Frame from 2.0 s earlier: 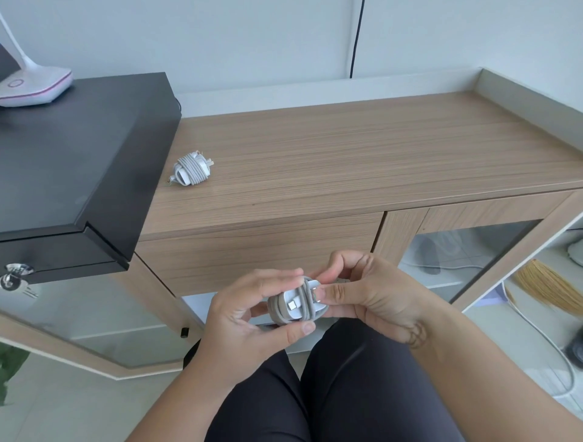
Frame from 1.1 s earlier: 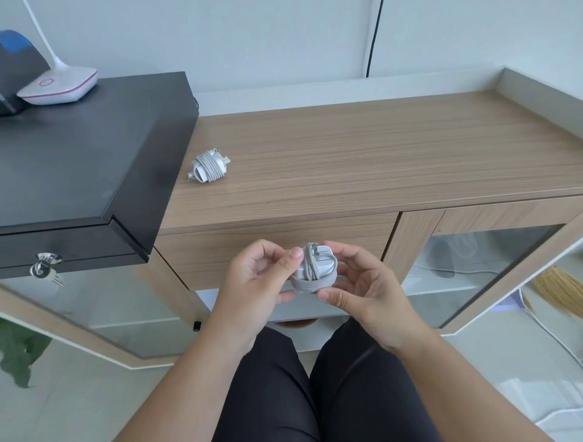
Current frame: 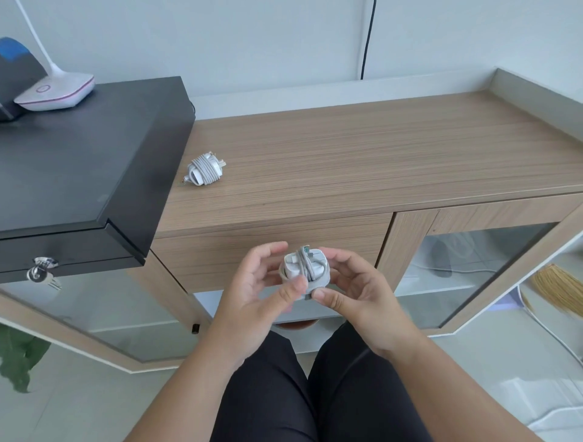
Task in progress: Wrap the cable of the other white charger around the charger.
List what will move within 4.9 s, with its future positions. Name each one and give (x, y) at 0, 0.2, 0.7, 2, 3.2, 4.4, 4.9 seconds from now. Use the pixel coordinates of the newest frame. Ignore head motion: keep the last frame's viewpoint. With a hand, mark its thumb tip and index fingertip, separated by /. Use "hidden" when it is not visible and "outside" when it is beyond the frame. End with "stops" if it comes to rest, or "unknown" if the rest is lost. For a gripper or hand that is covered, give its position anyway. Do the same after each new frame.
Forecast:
larger white charger with wrapped cable: (305, 270) (292, 278) (291, 280) (295, 283) (292, 276) (300, 302) (297, 298)
left hand: (308, 277)/(294, 250) (308, 294)/(292, 250) (312, 306)/(298, 258) (300, 283)/(304, 255) (309, 286)/(312, 271) (315, 314)/(320, 298) (325, 318)/(317, 292)
right hand: (314, 293)/(314, 254) (315, 285)/(308, 261) (314, 277)/(313, 267) (317, 282)/(312, 269) (322, 277)/(308, 260) (295, 291)/(288, 280) (279, 276)/(277, 268)

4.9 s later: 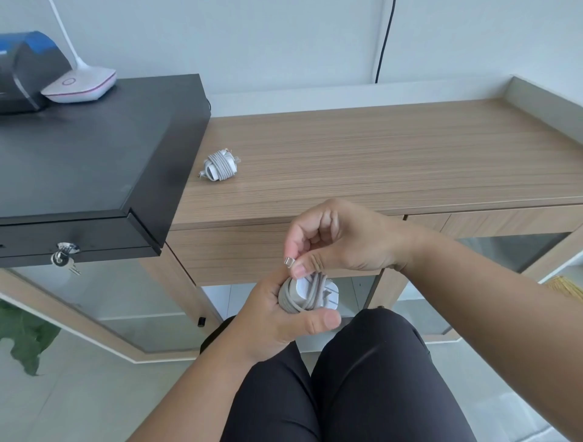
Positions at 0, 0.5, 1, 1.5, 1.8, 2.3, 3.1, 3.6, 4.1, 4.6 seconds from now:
larger white charger with wrapped cable: (309, 293) (308, 285) (297, 288) (287, 293) (288, 279) (296, 277) (300, 276) (314, 272) (287, 204) (286, 175)
left hand: (336, 313)/(328, 289) (348, 311)/(333, 282) (316, 297)/(314, 282) (312, 300)/(306, 291) (312, 309)/(295, 252) (305, 275)/(299, 255) (315, 277)/(309, 256) (319, 263)/(318, 246) (267, 177)/(285, 192) (282, 174)/(280, 176)
right hand: (293, 271)/(291, 263) (293, 257)/(294, 250) (309, 265)/(293, 274) (330, 280)/(302, 289) (313, 263)/(300, 269) (323, 264)/(311, 264) (325, 270)/(322, 269) (330, 263)/(331, 251) (305, 214)/(304, 190) (301, 164)/(300, 157)

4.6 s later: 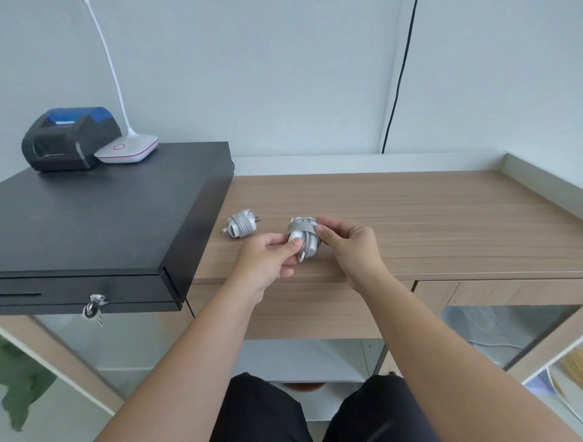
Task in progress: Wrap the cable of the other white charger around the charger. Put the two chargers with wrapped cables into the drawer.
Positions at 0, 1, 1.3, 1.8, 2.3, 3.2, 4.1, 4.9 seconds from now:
smaller white charger with wrapped cable: (241, 224) (241, 224) (241, 224) (241, 224) (241, 224) (241, 224) hidden (256, 224)
wooden drawer: (301, 311) (301, 311) (301, 311) (300, 318) (300, 335) (299, 373) (309, 383) (309, 383)
left hand: (300, 237)/(297, 238) (278, 336)/(278, 337) (269, 326)/(267, 328) (265, 333)/(264, 337) (270, 364)/(279, 342) (266, 359)/(279, 323) (262, 238)/(262, 211) (273, 228)/(246, 192)
right hand: (317, 228)/(317, 222) (329, 239)/(329, 215) (329, 241)/(322, 227) (328, 268)/(315, 265) (353, 315)/(347, 289) (378, 349)/(357, 320) (318, 245)/(312, 215) (287, 252)/(296, 201)

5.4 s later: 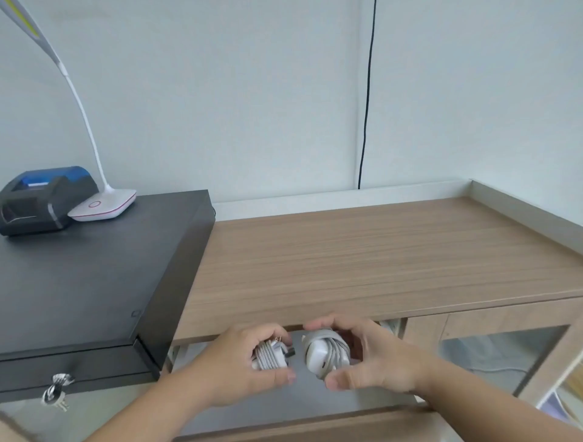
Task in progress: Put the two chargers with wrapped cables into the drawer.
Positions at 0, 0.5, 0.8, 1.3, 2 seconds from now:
larger white charger with wrapped cable: (326, 355) (340, 382) (338, 391) (337, 390) hidden
smaller white charger with wrapped cable: (271, 355) (301, 391) (301, 390) (291, 400) hidden
wooden drawer: (314, 432) (314, 432) (314, 432) (314, 432) (294, 363)
left hand: (297, 376)/(291, 346) (299, 417)/(310, 378) (311, 414)/(308, 368) outside/(289, 357) (269, 339)/(268, 309)
right hand: (323, 385)/(305, 328) (348, 414)/(314, 354) (349, 417)/(308, 360) (343, 429)/(340, 358) (329, 340)/(336, 309)

